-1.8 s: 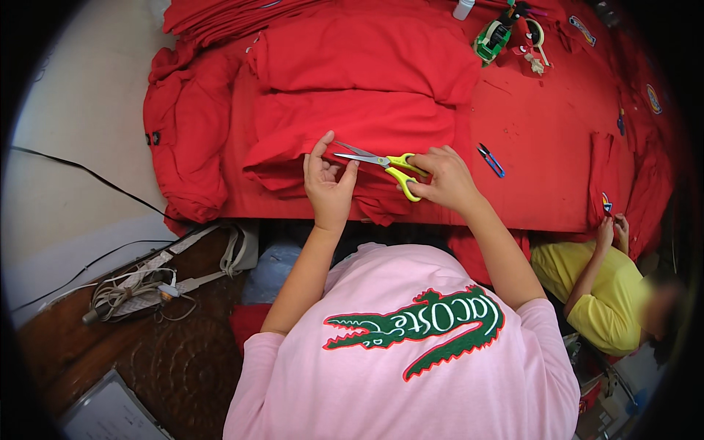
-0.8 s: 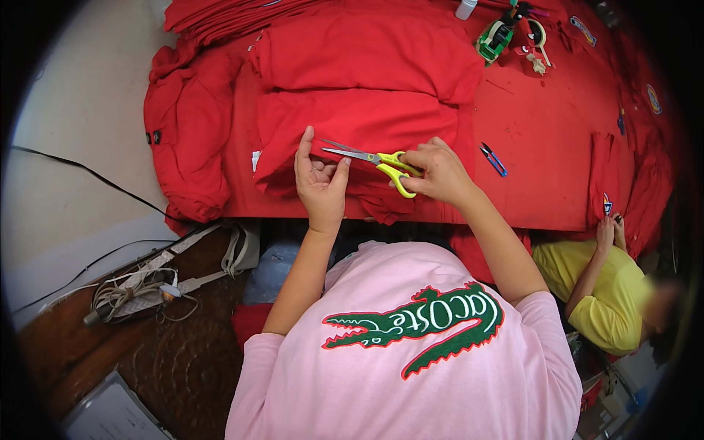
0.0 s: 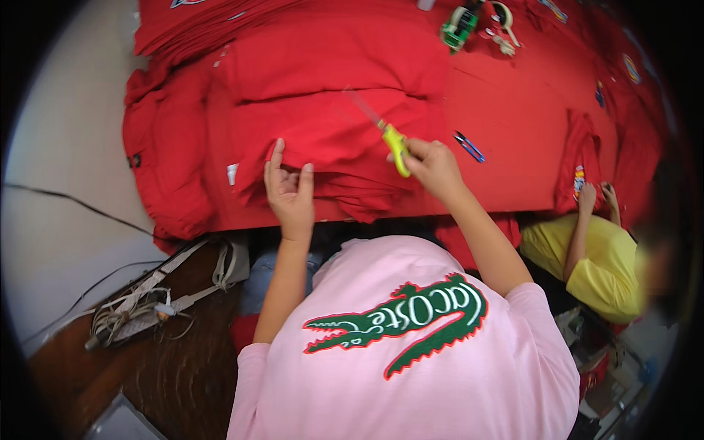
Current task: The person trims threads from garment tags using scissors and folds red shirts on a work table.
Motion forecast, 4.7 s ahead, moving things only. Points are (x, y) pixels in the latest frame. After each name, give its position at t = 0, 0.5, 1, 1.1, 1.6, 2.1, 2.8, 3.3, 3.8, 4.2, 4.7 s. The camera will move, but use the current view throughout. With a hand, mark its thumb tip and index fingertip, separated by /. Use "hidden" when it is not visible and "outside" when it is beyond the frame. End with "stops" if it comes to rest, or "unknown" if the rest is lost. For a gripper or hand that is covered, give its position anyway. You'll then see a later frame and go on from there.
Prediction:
yellow-handled scissors: (387, 132) (474, 153) (472, 148) (473, 151) (473, 151) (473, 151) (474, 146) (475, 138) (492, 138) (427, 156) (415, 160)
red shirt: (328, 134) (332, 137) (327, 138) (327, 140) (341, 153) (334, 50) (331, 60) stops
red shirt: hidden hidden hidden hidden hidden (333, 143) (346, 139) (356, 132) (342, 129) (346, 121) (344, 118)
left hand: (309, 168)/(288, 146) (254, 189)/(237, 183) (228, 200)/(227, 191) (230, 201)/(230, 192) (235, 222)/(243, 224) (189, 75)/(186, 67) (356, 195)/(353, 190) (288, 128)/(292, 126) (373, 147)/(364, 132) (389, 144)/(369, 112) (386, 144)/(365, 108)
right hand: (406, 156)/(404, 151) (479, 173)/(484, 173) (468, 161)/(476, 156) (433, 174)/(441, 156) (455, 195)/(452, 192) (496, 45)/(491, 32) (477, 175)/(484, 172) (481, 157)/(489, 151) (484, 163)/(477, 158) (443, 183)/(450, 169) (428, 186)/(435, 175)

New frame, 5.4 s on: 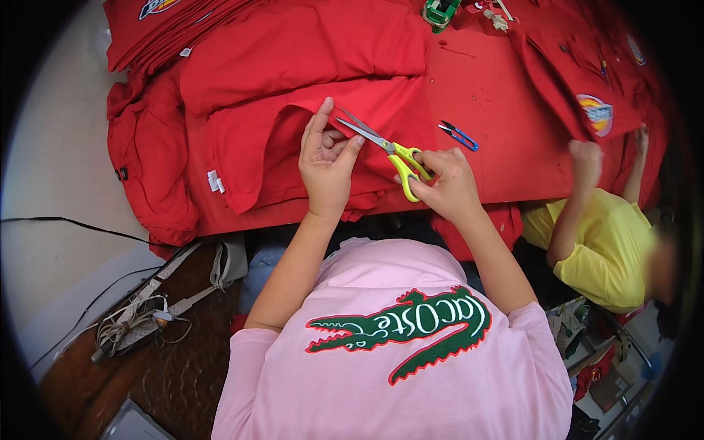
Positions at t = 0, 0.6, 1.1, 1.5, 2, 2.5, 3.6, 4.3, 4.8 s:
yellow-handled scissors: (394, 150) (457, 130) (442, 133) (392, 155) (385, 152) (385, 157) (374, 152) stops
red shirt: (308, 113) (304, 117) (302, 114) (301, 115) (299, 112) (299, 113) (290, 121) stops
left hand: (360, 138)/(326, 100) (360, 141)/(311, 101) (355, 144)/(334, 111) (352, 141)/(328, 107) (352, 145)/(321, 105) (344, 140)/(314, 108) (346, 151)/(302, 111) (329, 141)/(299, 110) (334, 144)/(298, 111)
right hand: (406, 179)/(421, 167) (452, 147)/(458, 143) (452, 158)/(459, 151) (409, 182)/(419, 164) (403, 178)/(412, 162) (402, 184)/(411, 169) (392, 177)/(404, 163) (385, 178)/(400, 164) (385, 181)/(402, 169)

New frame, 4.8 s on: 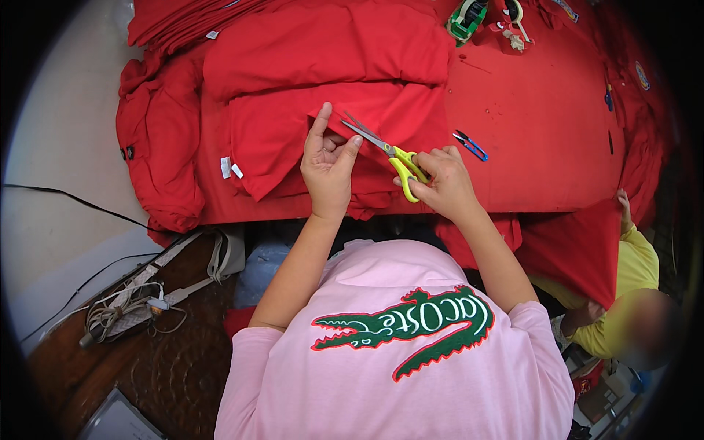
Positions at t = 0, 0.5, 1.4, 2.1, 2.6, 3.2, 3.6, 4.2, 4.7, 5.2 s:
yellow-handled scissors: (394, 154) (391, 150) (439, 182) (475, 159) (464, 160) (462, 148) (467, 134) (415, 148) (394, 141) (395, 139)
red shirt: (317, 110) (337, 112) (318, 142) (334, 139) (335, 140) (337, 134) (337, 131) (336, 126) (341, 114) (339, 113)
left hand: (361, 140)/(328, 104) (360, 147)/(322, 109) (233, 211)/(228, 195) (233, 208)/(239, 190) (221, 202)/(227, 185) (296, 165)/(304, 154) (377, 172)/(394, 181) (333, 113)/(326, 104) (356, 124)/(336, 96) (356, 125)/(332, 96)
right hand: (404, 181)/(420, 172) (407, 173)/(415, 164) (454, 192)/(460, 183) (460, 170)/(464, 177) (444, 174)/(449, 175) (430, 168)/(436, 166) (431, 157)/(436, 152) (414, 180)/(432, 178) (406, 170)/(419, 155) (404, 169)/(422, 158)

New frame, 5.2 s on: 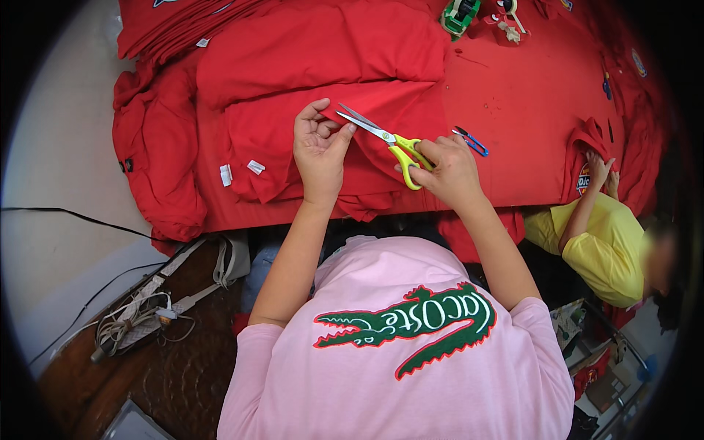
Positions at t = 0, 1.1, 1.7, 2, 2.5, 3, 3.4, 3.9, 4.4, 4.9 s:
yellow-handled scissors: (394, 141) (435, 145) (423, 147) (420, 153) (411, 164) (471, 126) (501, 122) stops
red shirt: (336, 117) (329, 120) (327, 112) (325, 110) (326, 111) (327, 111) (342, 130) (340, 127) (343, 127) (345, 122)
left hand: (354, 127)/(328, 99) (343, 135)/(341, 118) (374, 144)/(350, 106) (372, 142)/(344, 105) (373, 146)/(343, 105) (379, 154)/(353, 118) (318, 195)/(317, 185) (318, 165)/(309, 145) (284, 175)/(295, 164) (338, 158)/(349, 138)
right hand: (405, 170)/(421, 158) (435, 170)/(445, 175) (425, 176)/(434, 170) (426, 183)/(437, 176) (424, 190)/(435, 177) (473, 152)/(480, 154) (508, 141)/(517, 139) (423, 174)/(425, 160) (441, 184)/(437, 178) (419, 145)/(414, 120)

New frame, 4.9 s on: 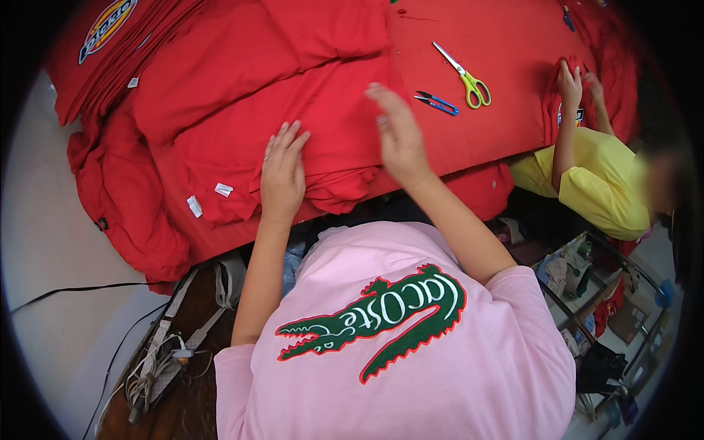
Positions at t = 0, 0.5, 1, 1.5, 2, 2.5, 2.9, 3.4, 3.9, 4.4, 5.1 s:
red shirt: (297, 119) (304, 127) (305, 127) (305, 127) (305, 127) (305, 127) (305, 127) (305, 127) (295, 125) (290, 132) (281, 75)
small piece of masking tape: hidden hidden hidden hidden outside outside outside (357, 150) (358, 147) (358, 147) hidden
left hand: (300, 157)/(305, 133) (290, 156)/(274, 126) (286, 162)/(273, 132) (289, 166)/(275, 136) (287, 168)/(273, 138) unknown
right hand: (380, 122)/(369, 98) (380, 166)/(383, 129) outside outside outside outside (473, 3)/outside (360, 147)/(364, 134) (388, 132)/(388, 119) (410, 152)/(408, 144) outside

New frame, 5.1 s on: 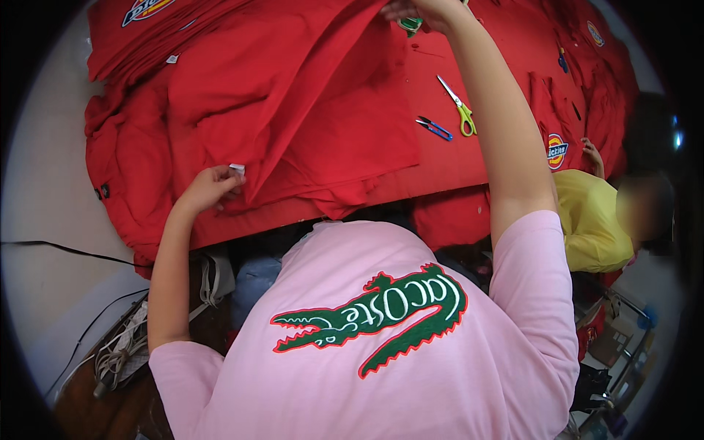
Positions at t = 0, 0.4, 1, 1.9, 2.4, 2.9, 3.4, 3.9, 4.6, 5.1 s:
blue thread snips: (435, 129) (435, 129) (435, 129) (429, 116) (257, 182) (239, 180) (216, 172) (232, 185) (221, 190) (227, 190)
red shirt: (308, 82) (306, 74) (301, 70) (291, 73) stops
red shirt: (347, 143) (347, 143) (347, 143) (309, 146) (307, 143) (303, 142) stops
left hand: (245, 179)/(238, 182) (251, 132)/(262, 133) (251, 99)/(234, 79) (234, 218)/(229, 208) (230, 205)/(227, 201) (217, 209)/(212, 200) (217, 205)/(214, 197) (212, 208)/(211, 197) stops
right hand: outside (424, 109)/(428, 101) (409, 151)/(422, 153) (430, 119)/(433, 112) (259, 187)/(260, 176) (230, 197)/(233, 186) (213, 186)/(218, 189) (225, 193)/(232, 182) (221, 191)/(222, 188) (229, 199)/(227, 184)

